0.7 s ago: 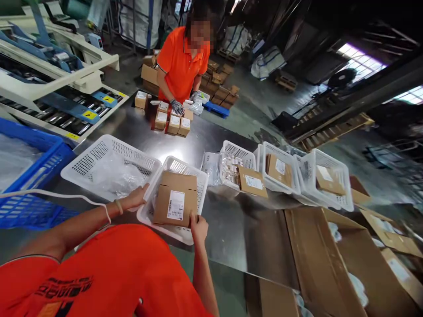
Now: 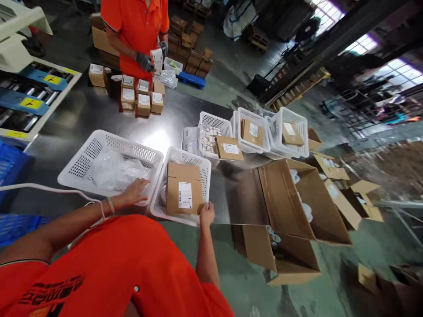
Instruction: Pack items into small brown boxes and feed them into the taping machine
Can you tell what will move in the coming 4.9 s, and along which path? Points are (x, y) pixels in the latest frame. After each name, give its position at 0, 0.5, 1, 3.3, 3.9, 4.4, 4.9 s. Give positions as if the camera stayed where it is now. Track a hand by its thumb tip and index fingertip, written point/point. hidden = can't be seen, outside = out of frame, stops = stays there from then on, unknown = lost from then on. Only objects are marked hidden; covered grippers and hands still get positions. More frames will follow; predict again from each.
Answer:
white basket of empty clear bags: (111, 167) hidden hidden (240, 205) stops
white basket of wrapped round parts: (181, 187) (203, 198) (182, 191) (179, 187) stops
stack of flat labeled box blanks: (184, 188) (204, 202) (183, 192) stops
clear bag of gray packets: (190, 140) (190, 140) (190, 140) hidden (154, 141) (152, 145) (151, 144)
white basket of tiny boxes: (214, 137) (214, 137) (214, 137) (214, 137) (214, 137) (210, 138) (191, 141)
stack of smaller flat box blanks: (229, 148) (229, 148) (229, 148) (229, 148) (229, 148) (229, 146) (216, 138)
right hand: (206, 204)/(206, 202) (227, 207)/(226, 209) (206, 195)/(205, 195) unknown

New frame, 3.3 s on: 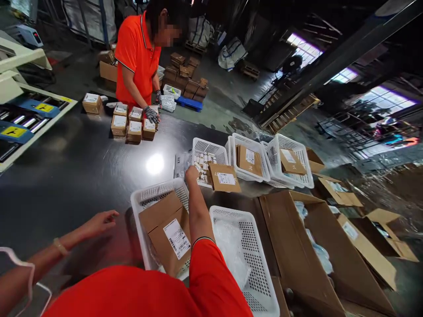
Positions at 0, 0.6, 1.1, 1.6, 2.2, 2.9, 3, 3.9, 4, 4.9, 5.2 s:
small brown folding box: hidden hidden hidden hidden hidden (172, 234) (169, 236) (55, 233) (56, 230) (63, 237) (66, 233)
white basket of tiny boxes: (209, 162) (209, 162) (203, 164) (183, 167) (184, 167) stops
stack of smaller flat box blanks: (225, 178) (225, 178) (223, 176) (209, 167) stops
left hand: (117, 223)/(119, 218) (142, 179)/(145, 179) (132, 186)/(133, 190) (130, 187)/(134, 188) (129, 180)/(135, 179) (148, 230)/(151, 215) (143, 229)/(147, 216) unknown

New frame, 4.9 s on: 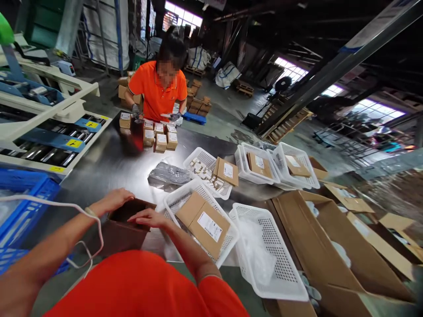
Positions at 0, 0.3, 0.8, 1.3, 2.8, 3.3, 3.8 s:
small brown folding box: (127, 225) (126, 224) (130, 223) (130, 222) (131, 215) (130, 212) (132, 201)
left hand: (131, 199)/(133, 203) (118, 198)/(119, 194) (129, 211)/(127, 207) (130, 212)/(127, 210) (131, 212)/(132, 200) (130, 210)/(126, 189) (122, 216)/(115, 193)
right hand: (133, 220)/(129, 224) (133, 215)/(130, 218) (134, 215)/(131, 216) (136, 214)/(131, 215) (125, 240)/(133, 203) (131, 229)/(132, 202) (130, 208)/(127, 213)

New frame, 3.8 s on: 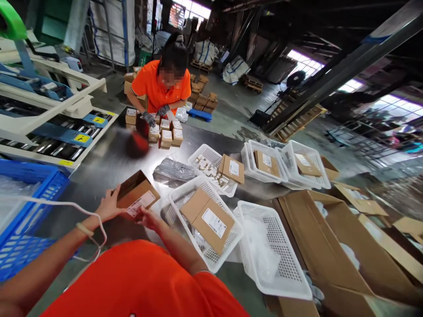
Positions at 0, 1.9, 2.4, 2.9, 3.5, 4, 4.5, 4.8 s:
stack of flat labeled box blanks: (208, 220) (232, 204) stops
small brown folding box: (137, 195) (143, 209) (142, 210) (142, 212) (145, 211) (151, 214) (149, 211) (147, 210)
plastic-wrapped white round part: hidden (190, 207) (186, 212) (148, 204) (152, 210) (150, 205) stops
tiny white and brown box: hidden hidden hidden hidden hidden (209, 169) (199, 173) (154, 203)
left hand: (128, 209)/(121, 187) (138, 201)/(138, 190) (140, 203)/(140, 192) (143, 211)/(144, 192) (142, 215)/(148, 202) (145, 219)/(153, 208) (141, 219)/(153, 210) (143, 212)/(147, 210)
right hand: (135, 202)/(132, 207) (220, 200)/(222, 200) (183, 207)/(189, 203) (147, 214)/(151, 195) (154, 200)/(153, 200) (208, 173)/(208, 171) (197, 173)/(197, 170) (155, 206)/(153, 208)

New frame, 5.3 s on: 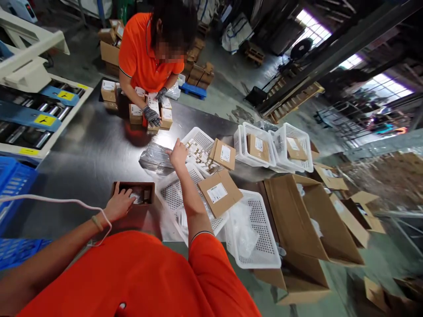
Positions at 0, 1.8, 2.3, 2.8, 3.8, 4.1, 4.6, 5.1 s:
small flat gray packet: hidden hidden hidden hidden hidden (175, 189) (176, 179) (125, 193)
bunch of flat gray packets: hidden hidden hidden (172, 162) (177, 190) (176, 190) (177, 194) (177, 194)
left hand: (129, 203)/(134, 202) (129, 205)/(132, 203) (128, 206)/(133, 204) (129, 205)/(133, 204) (130, 203)/(131, 202) (129, 203)/(131, 202) (116, 188)/(118, 183) (114, 187)/(111, 182)
right hand: (168, 152)/(173, 144) (176, 154)/(175, 154) unknown

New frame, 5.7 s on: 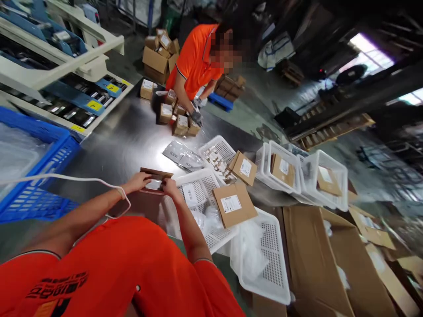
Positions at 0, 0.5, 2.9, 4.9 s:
small brown folding box: (155, 182) (158, 182) (139, 143) (139, 144)
left hand: (151, 181)/(150, 180) (148, 182)/(149, 170) unknown
right hand: (162, 185)/(160, 185) (162, 178)/(164, 165) (140, 152)/(150, 139) (139, 152)/(150, 139)

